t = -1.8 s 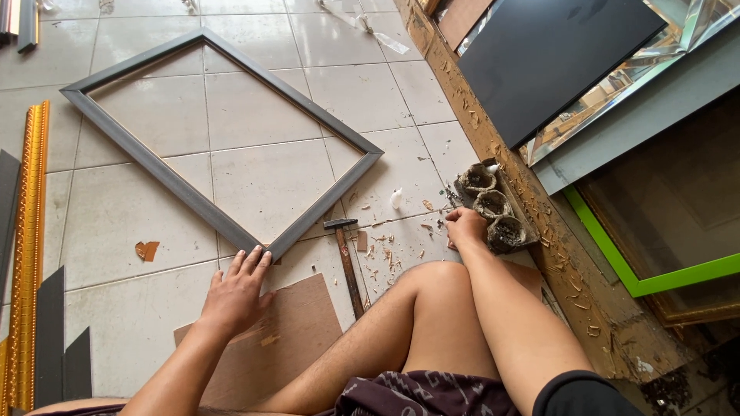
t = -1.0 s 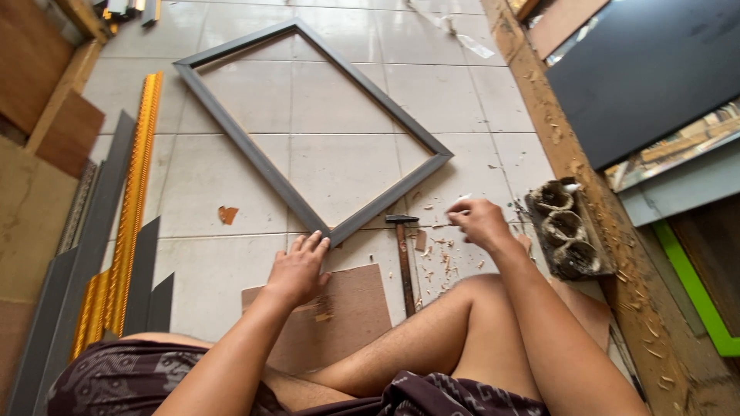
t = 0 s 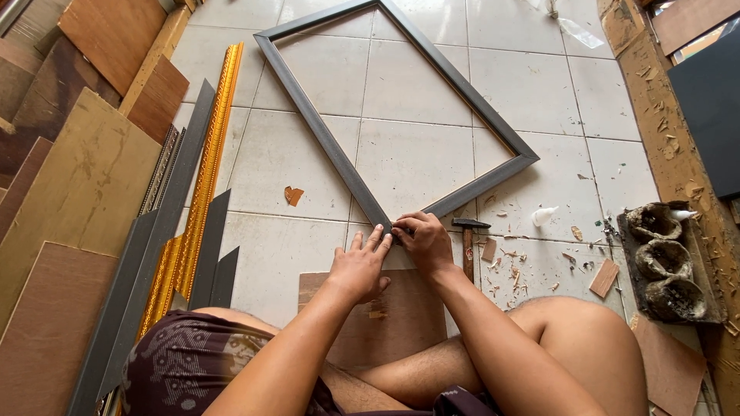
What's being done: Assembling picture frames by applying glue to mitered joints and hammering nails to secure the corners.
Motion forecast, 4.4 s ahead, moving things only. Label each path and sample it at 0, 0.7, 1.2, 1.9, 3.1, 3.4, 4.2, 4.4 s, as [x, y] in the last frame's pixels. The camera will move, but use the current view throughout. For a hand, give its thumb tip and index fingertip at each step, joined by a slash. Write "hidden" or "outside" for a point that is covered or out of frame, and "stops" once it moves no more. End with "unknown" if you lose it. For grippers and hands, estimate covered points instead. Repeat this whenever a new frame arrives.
hammer with wooden handle: [468, 248] [468, 248] [475, 250] [417, 257] stops
right hand: [396, 229]/[395, 226] [399, 226]/[400, 222] [460, 256]/[471, 246] [414, 250]/[399, 223] stops

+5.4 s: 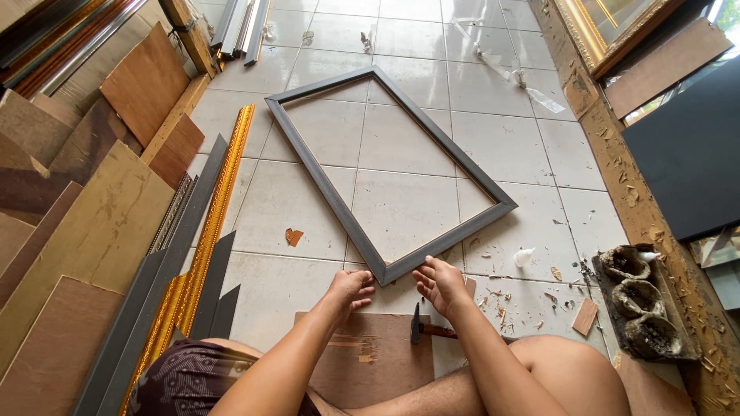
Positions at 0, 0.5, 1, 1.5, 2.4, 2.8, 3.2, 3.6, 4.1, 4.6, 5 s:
gray picture frame: [387, 170] [397, 172] [420, 168] [399, 161] [396, 161] [399, 162] [398, 161] [409, 173] [426, 174] [380, 167] [352, 168]
left hand: [371, 274]/[359, 272] [388, 264]/[380, 265] [353, 238]/[343, 240] [359, 222]/[329, 209] [350, 240]/[325, 226] [361, 254]/[349, 231] [381, 285]/[382, 244] [401, 292]/[407, 249] [298, 250]/[318, 230] [379, 205]/[380, 199] [334, 195]/[317, 190]
right hand: [426, 257]/[427, 262] [416, 257]/[423, 244] [516, 234]/[514, 239] [411, 259]/[415, 258] [396, 277]/[394, 274] [402, 283]/[399, 271] [398, 279]/[400, 271] [425, 240]/[414, 241] [503, 191]/[490, 192] [391, 227]/[394, 213] [474, 263]/[454, 261]

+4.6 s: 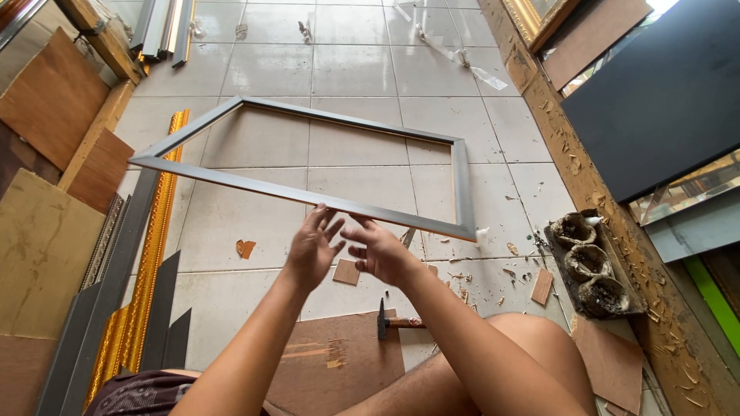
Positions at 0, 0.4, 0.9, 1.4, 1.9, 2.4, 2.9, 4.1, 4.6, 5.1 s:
gray picture frame: [324, 165] [295, 170] [316, 168] [327, 161] stops
small nail: hidden hidden hidden hidden hidden hidden [530, 254] [348, 261] stops
left hand: [326, 207]/[327, 199] [276, 202]/[259, 197] [306, 220]/[283, 212] [319, 240]/[301, 236] [333, 268]/[319, 239] [362, 310]/[366, 269] [362, 313]/[365, 273] [343, 315]/[344, 274] stops
right hand: [341, 228]/[345, 212] [433, 252]/[413, 252] [379, 251]/[383, 255] [378, 253]/[379, 256] [392, 229]/[393, 247] [539, 250]/[538, 249] [527, 261]/[527, 255] [354, 261]/[347, 258] [349, 263]/[348, 259] [348, 263]/[346, 254]

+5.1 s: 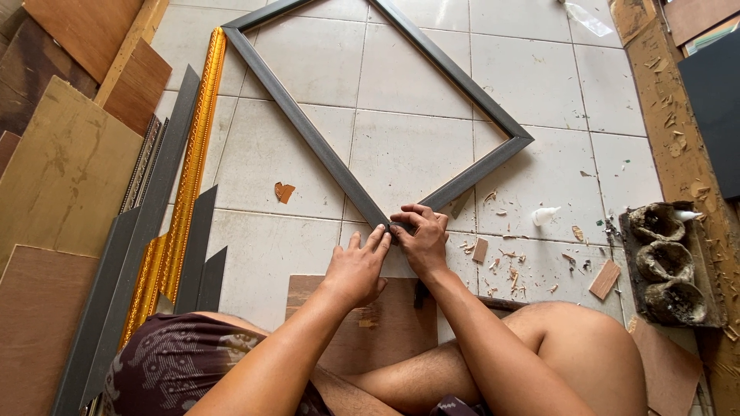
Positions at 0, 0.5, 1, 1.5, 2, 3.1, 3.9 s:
hammer with wooden handle: [460, 299] [448, 291] [423, 233] [413, 241] stops
right hand: [391, 227]/[391, 217] [442, 303]/[440, 289] [418, 237]/[414, 217] [410, 244]/[400, 218] [408, 243]/[398, 215] [408, 245]/[401, 221] [408, 242]/[401, 214]

